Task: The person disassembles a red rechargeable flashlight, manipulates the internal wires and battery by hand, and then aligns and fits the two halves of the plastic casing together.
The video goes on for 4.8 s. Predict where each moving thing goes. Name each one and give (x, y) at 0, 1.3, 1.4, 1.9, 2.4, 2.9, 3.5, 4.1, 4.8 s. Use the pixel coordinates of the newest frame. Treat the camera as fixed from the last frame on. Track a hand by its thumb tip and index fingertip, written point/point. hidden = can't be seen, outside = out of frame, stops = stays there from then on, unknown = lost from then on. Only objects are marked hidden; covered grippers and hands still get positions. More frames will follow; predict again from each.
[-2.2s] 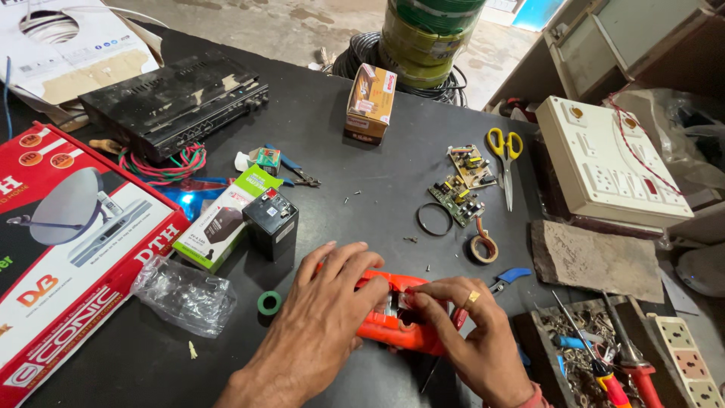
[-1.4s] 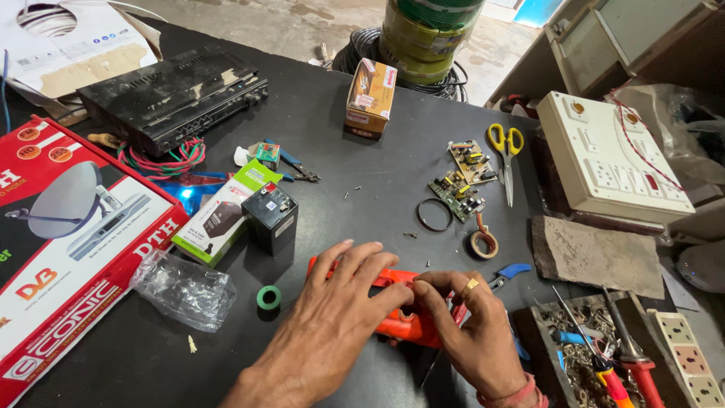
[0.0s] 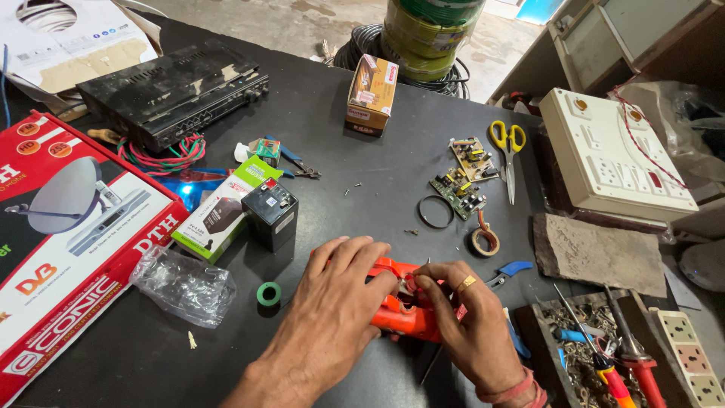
red rechargeable flashlight: (394, 304) (392, 301) (393, 301) (394, 302) (395, 303) (393, 289) (391, 288) (388, 286) (380, 269)
left hand: (371, 327)/(392, 278) (383, 329)/(391, 275) (384, 331)/(387, 278) (383, 329)/(388, 264) (384, 327)/(387, 281) (393, 315)/(390, 256) (399, 311)/(394, 247) (391, 314)/(403, 236) (387, 278)/(343, 201)
right hand: (426, 285)/(422, 277) (421, 285)/(417, 270) (419, 282)/(418, 269) (421, 283)/(422, 270) (419, 285)/(417, 270) (423, 299)/(424, 264) (409, 326)/(418, 257) (409, 334)/(416, 268) (426, 316)/(438, 250)

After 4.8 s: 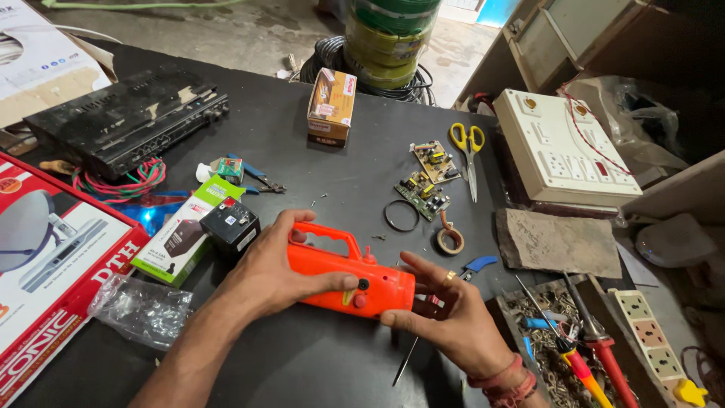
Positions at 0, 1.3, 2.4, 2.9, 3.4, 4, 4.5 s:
red rechargeable flashlight: (346, 279) (344, 301) (347, 314) (345, 306) (358, 298) (361, 297) (359, 314)
left hand: (350, 287)/(306, 215) (372, 317)/(309, 270) (352, 276)/(321, 271) (313, 257)/(315, 261) (333, 262)/(313, 255) (343, 260)/(326, 254) (340, 303)/(333, 267)
right hand: (392, 320)/(401, 255) (404, 282)/(396, 274) (368, 284)/(365, 271) (367, 267)/(370, 262) (400, 249)/(401, 239) (416, 283)/(420, 286) (446, 272)/(426, 283)

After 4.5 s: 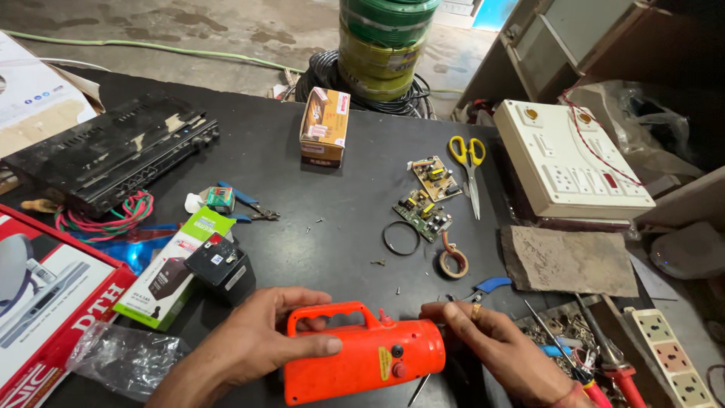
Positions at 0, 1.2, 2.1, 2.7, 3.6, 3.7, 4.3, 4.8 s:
red rechargeable flashlight: (358, 356) (356, 347) (358, 352) (357, 355) (325, 363) (330, 360) stops
red-handled screwdriver: (424, 381) (424, 381) (424, 381) (424, 381) (424, 381) (424, 381) (424, 381) (434, 354)
left hand: (336, 346)/(329, 302) (337, 325)/(328, 311) (320, 357)/(303, 303) (326, 359)/(301, 310) (313, 364)/(287, 305) (309, 373)/(288, 307) (299, 392)/(286, 313) (296, 395)/(283, 310)
right hand: (449, 306)/(429, 316) (414, 355)/(409, 308) (418, 358)/(415, 321) (369, 269)/(375, 256) (334, 337)/(335, 328) (340, 339)/(339, 329) (304, 357)/(304, 340) (343, 320)/(340, 299)

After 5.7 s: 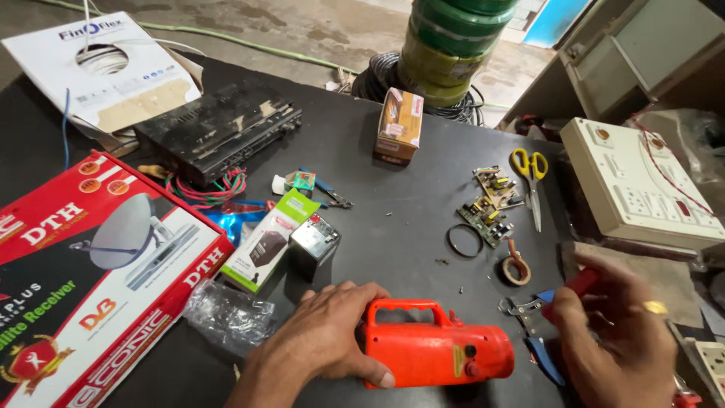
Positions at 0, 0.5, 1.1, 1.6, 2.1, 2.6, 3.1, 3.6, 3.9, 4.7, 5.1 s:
red rechargeable flashlight: (431, 351) (421, 351) (425, 348) (426, 347) (423, 346) (403, 353) (412, 353) stops
red-handled screwdriver: (575, 287) (422, 354) (393, 350) (386, 349) (384, 352) (389, 349) (428, 347) (409, 354) (406, 353) (397, 350) (393, 351)
left hand: (383, 389)/(379, 301) (381, 390)/(376, 313) (385, 389)/(375, 309) (383, 383)/(375, 313) (379, 382)/(372, 310) stops
right hand: (557, 299)/(578, 264) (432, 366)/(446, 336) (394, 362)/(397, 334) (390, 373)/(390, 340) (375, 363)/(381, 336) (394, 349)/(399, 325) (451, 350)/(455, 318) (424, 361)/(426, 333) (417, 344)/(407, 313) (408, 365)/(403, 330) (395, 366)/(397, 323)

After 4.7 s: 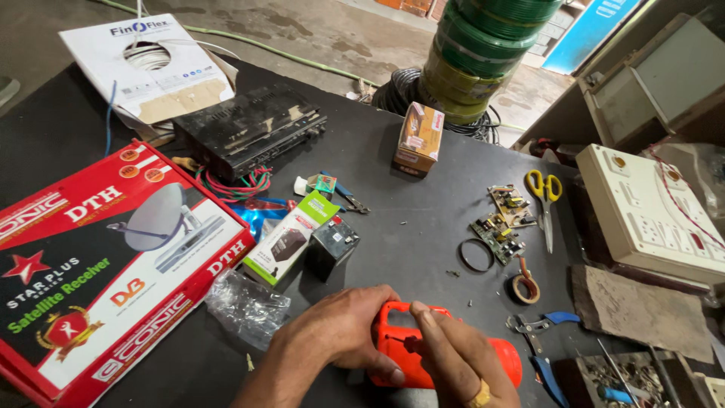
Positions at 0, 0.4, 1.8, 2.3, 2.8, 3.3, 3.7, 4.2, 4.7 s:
right hand: (426, 363)/(424, 328) (414, 362)/(420, 320) (411, 363)/(411, 330) (408, 355)/(415, 324) (404, 363)/(408, 337) (412, 356)/(415, 328) (399, 357)/(407, 332) (417, 347)/(416, 321) (406, 344)/(419, 318)

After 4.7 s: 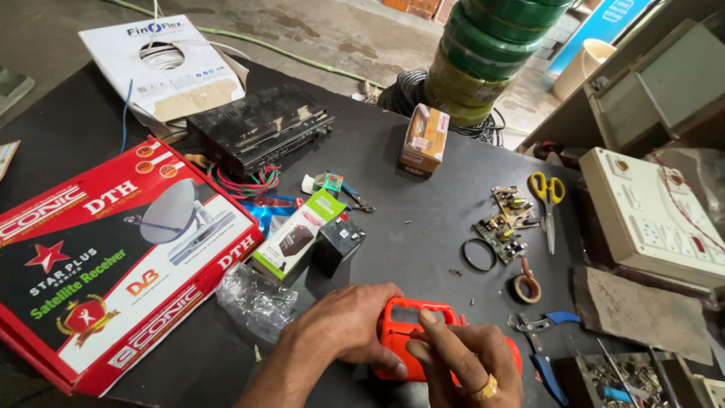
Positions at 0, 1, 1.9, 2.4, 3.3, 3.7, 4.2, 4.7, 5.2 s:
red-handled screwdriver: (420, 338) hidden hidden hidden (439, 352) (448, 349) (460, 345) (439, 381) (418, 385)
left hand: (400, 378)/(391, 309) (400, 378)/(396, 305) (399, 360)/(399, 303) (400, 357)/(399, 307) stops
right hand: (412, 340)/(426, 315) (477, 305)/(480, 297) (400, 393)/(397, 375) (403, 387)/(393, 372) (453, 361)/(432, 334) (432, 407)/(411, 379) (479, 361)/(466, 324) (453, 391)/(464, 368) (426, 406)/(432, 384)

